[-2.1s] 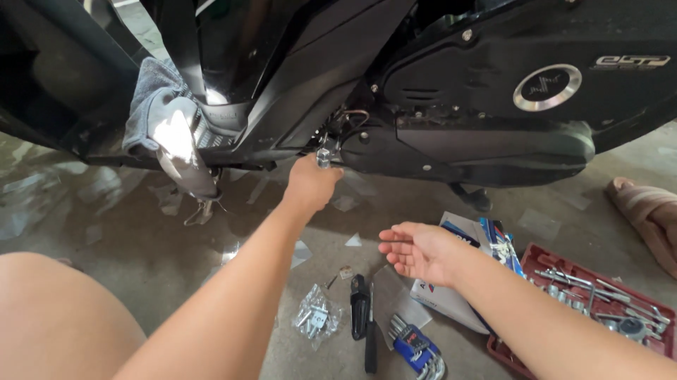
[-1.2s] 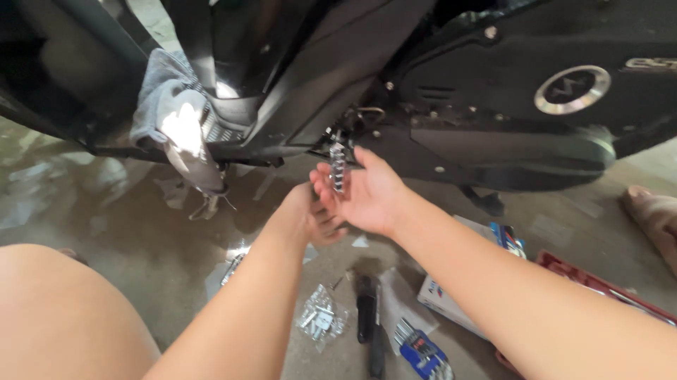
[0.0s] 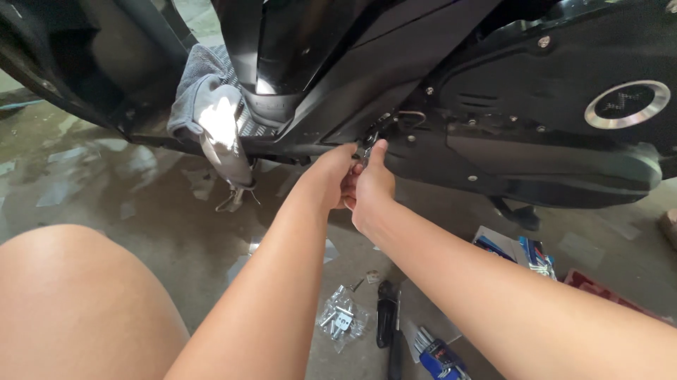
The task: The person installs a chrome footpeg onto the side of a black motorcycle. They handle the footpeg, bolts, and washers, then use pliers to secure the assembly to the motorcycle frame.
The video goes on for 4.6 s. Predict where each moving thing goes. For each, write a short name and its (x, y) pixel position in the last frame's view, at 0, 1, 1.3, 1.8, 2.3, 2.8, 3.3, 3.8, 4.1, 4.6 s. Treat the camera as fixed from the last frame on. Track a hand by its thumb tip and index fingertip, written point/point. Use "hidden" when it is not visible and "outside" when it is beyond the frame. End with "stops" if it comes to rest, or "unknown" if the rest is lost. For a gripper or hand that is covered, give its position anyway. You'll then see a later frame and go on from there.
chrome footpeg: (364, 158) (376, 170) (375, 173) (369, 147) (374, 152) (373, 149) hidden hidden hidden (368, 173)
blue and orange pliers: (516, 325) (516, 325) (516, 325) (449, 259) (410, 177) (430, 183) (406, 170) (482, 269) (493, 339) (502, 329)
silver pivot pin: hidden hidden hidden hidden hidden hidden hidden hidden (371, 133) (337, 135)
left hand: (352, 146)/(361, 166) (369, 135)/(378, 142) (369, 135)/(383, 151) (363, 136)/(359, 144) (370, 150)/(370, 136) (366, 146)/(368, 130) (373, 130)/(370, 138) (366, 124)/(362, 140) (365, 121)/(353, 135) (324, 135)/(321, 140)
right hand: (383, 142)/(357, 169) (402, 151)/(387, 154) (466, 259)/(479, 259) (462, 242)/(460, 245) (446, 195)/(437, 188) (450, 197)/(440, 192) (445, 192)/(432, 193) (500, 250)/(496, 253) (500, 306)/(504, 312) (489, 291)/(496, 325)

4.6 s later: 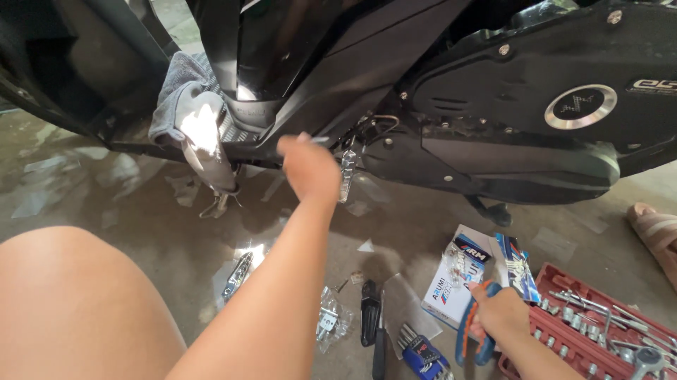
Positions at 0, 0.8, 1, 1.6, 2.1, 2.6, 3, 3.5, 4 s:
chrome footpeg: (346, 175) (346, 175) (345, 173) (351, 152) (350, 152) (347, 153) (356, 162) (429, 157) (462, 178)
blue and orange pliers: (476, 320) (487, 345) stops
left hand: (306, 139)/(303, 144) (312, 254)/(317, 264) (314, 182)/(330, 197) (346, 144)/(358, 158) (345, 148)/(357, 152) (345, 158)/(358, 160) (347, 159)/(361, 153) (421, 125)/(436, 162) (447, 130)/(467, 157)
right hand: (469, 287)/(476, 319) (402, 233)/(400, 228) (369, 149)/(352, 166) (371, 140)/(346, 147) (367, 142)/(343, 150) (361, 152)/(347, 164) (373, 146)/(350, 167) (412, 163)/(424, 149) (472, 170)/(435, 119)

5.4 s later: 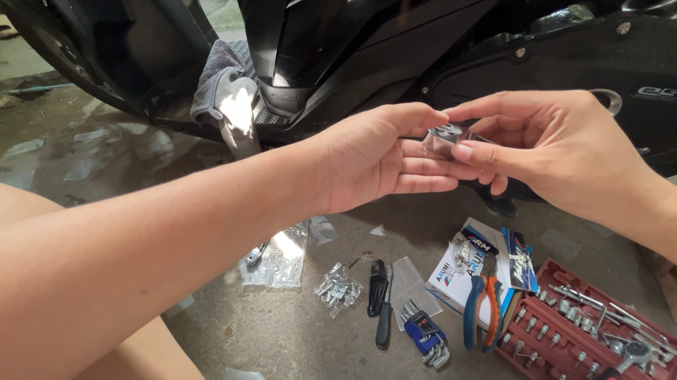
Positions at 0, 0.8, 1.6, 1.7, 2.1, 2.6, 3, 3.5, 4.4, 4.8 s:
chrome footpeg: (457, 141) (491, 167) (465, 194) (463, 191) (450, 185) (441, 186) (442, 185) (442, 189) (438, 193) (437, 193)
small metal plate with holes: (447, 131) (449, 119) (458, 131) (462, 128) (464, 119) (457, 122) (448, 125) (444, 135) (435, 144) (434, 141)
left hand: (438, 113)/(457, 136) (450, 135)/(458, 161) (441, 134)/(448, 170) (441, 132)/(447, 167) (433, 133)/(437, 160) (432, 133)/(433, 158) (433, 134)/(433, 162) (436, 134)/(434, 169) (435, 150)/(434, 169) (436, 150)/(433, 167)
right hand: (464, 152)/(446, 119) (478, 119)/(454, 132) (467, 139)/(445, 114) (476, 132)/(454, 116) (482, 117)/(463, 109) (473, 117)/(456, 112) (467, 115)/(455, 121) (460, 121)/(448, 128) (453, 129)/(442, 136) (451, 127)/(442, 140)

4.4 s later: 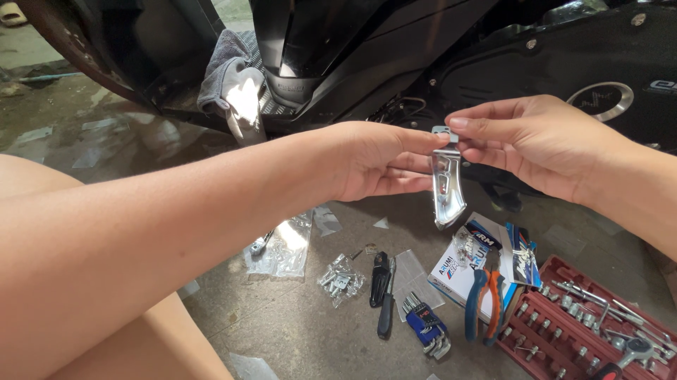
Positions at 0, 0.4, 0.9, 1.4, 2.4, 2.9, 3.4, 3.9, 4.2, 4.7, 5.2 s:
chrome footpeg: (446, 184) (445, 183) (442, 184) (439, 184) (422, 184) (391, 178) (374, 135) (372, 144) (373, 151) (379, 170) (379, 192)
small metal plate with holes: (444, 134) (443, 132) (439, 132) (436, 131) (430, 135) (400, 128) (387, 134) (377, 138) (377, 145) (388, 150) (393, 163)
left hand: (444, 140)/(443, 160) (445, 140)/(442, 158) (442, 142)/(437, 159) (439, 140)/(435, 157) (433, 143)/(433, 161) (406, 136)/(399, 150) (379, 137)/(364, 121) (377, 148)/(370, 133) (379, 148)/(376, 130) (377, 151)/(377, 140) (384, 160)/(389, 172)
right hand: (463, 119)/(452, 127) (461, 117)/(451, 131) (462, 119)/(448, 129) (458, 122)/(445, 124) (446, 131)/(433, 138) (417, 133)/(407, 130) (388, 136)/(386, 134) (393, 140)/(387, 140) (389, 139)/(387, 139) (398, 148)/(392, 147) (402, 166)/(392, 162)

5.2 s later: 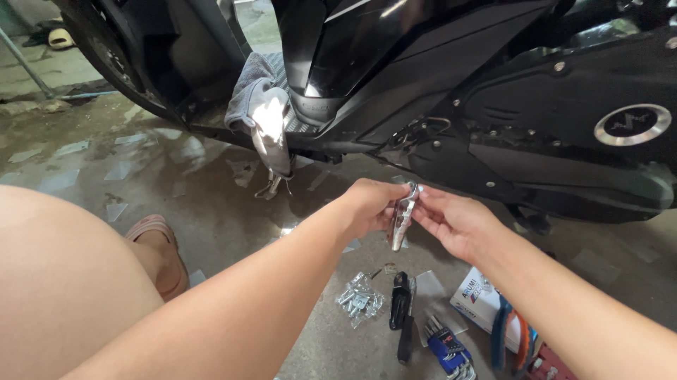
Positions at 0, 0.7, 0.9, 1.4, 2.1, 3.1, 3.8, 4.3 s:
chrome footpeg: (402, 218) (402, 206) (396, 191) (396, 183) (394, 180) (402, 167) stops
small metal plate with holes: (417, 190) (414, 175) (416, 164) (413, 158) (412, 157) hidden hidden hidden
left hand: (407, 187)/(412, 198) (402, 175)/(409, 186) (401, 160)/(407, 168) (398, 154)/(404, 161) (399, 152)/(403, 163) (402, 154)/(396, 175) (407, 157)/(396, 172) (407, 157)/(396, 172)
right hand: (425, 193)/(416, 188) (420, 184)/(417, 175) (418, 171)/(417, 164) (416, 164)/(416, 158) (410, 161)/(418, 157) (412, 162)/(405, 168) stops

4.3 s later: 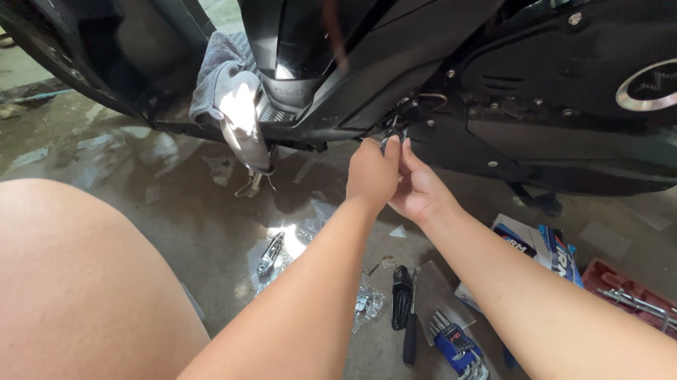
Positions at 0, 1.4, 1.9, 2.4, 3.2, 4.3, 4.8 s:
chrome footpeg: (389, 145) (440, 172) (407, 220) (332, 178) (353, 180) (400, 231) (427, 255)
small metal plate with holes: hidden (433, 80) (392, 142) (346, 110) (372, 126) (423, 182) (456, 205)
left hand: (396, 136)/(384, 154) (414, 82)/(468, 105) (398, 137)/(425, 170) (350, 105)/(360, 127) (363, 118)/(379, 137) (406, 164)/(433, 197) (425, 210)/(458, 223)
right hand: (408, 139)/(392, 143) (431, 91)/(446, 88) (441, 176)/(439, 152) (541, 138)/(515, 138) (494, 209)/(478, 217) (492, 191)/(469, 181) (459, 227)/(461, 197)

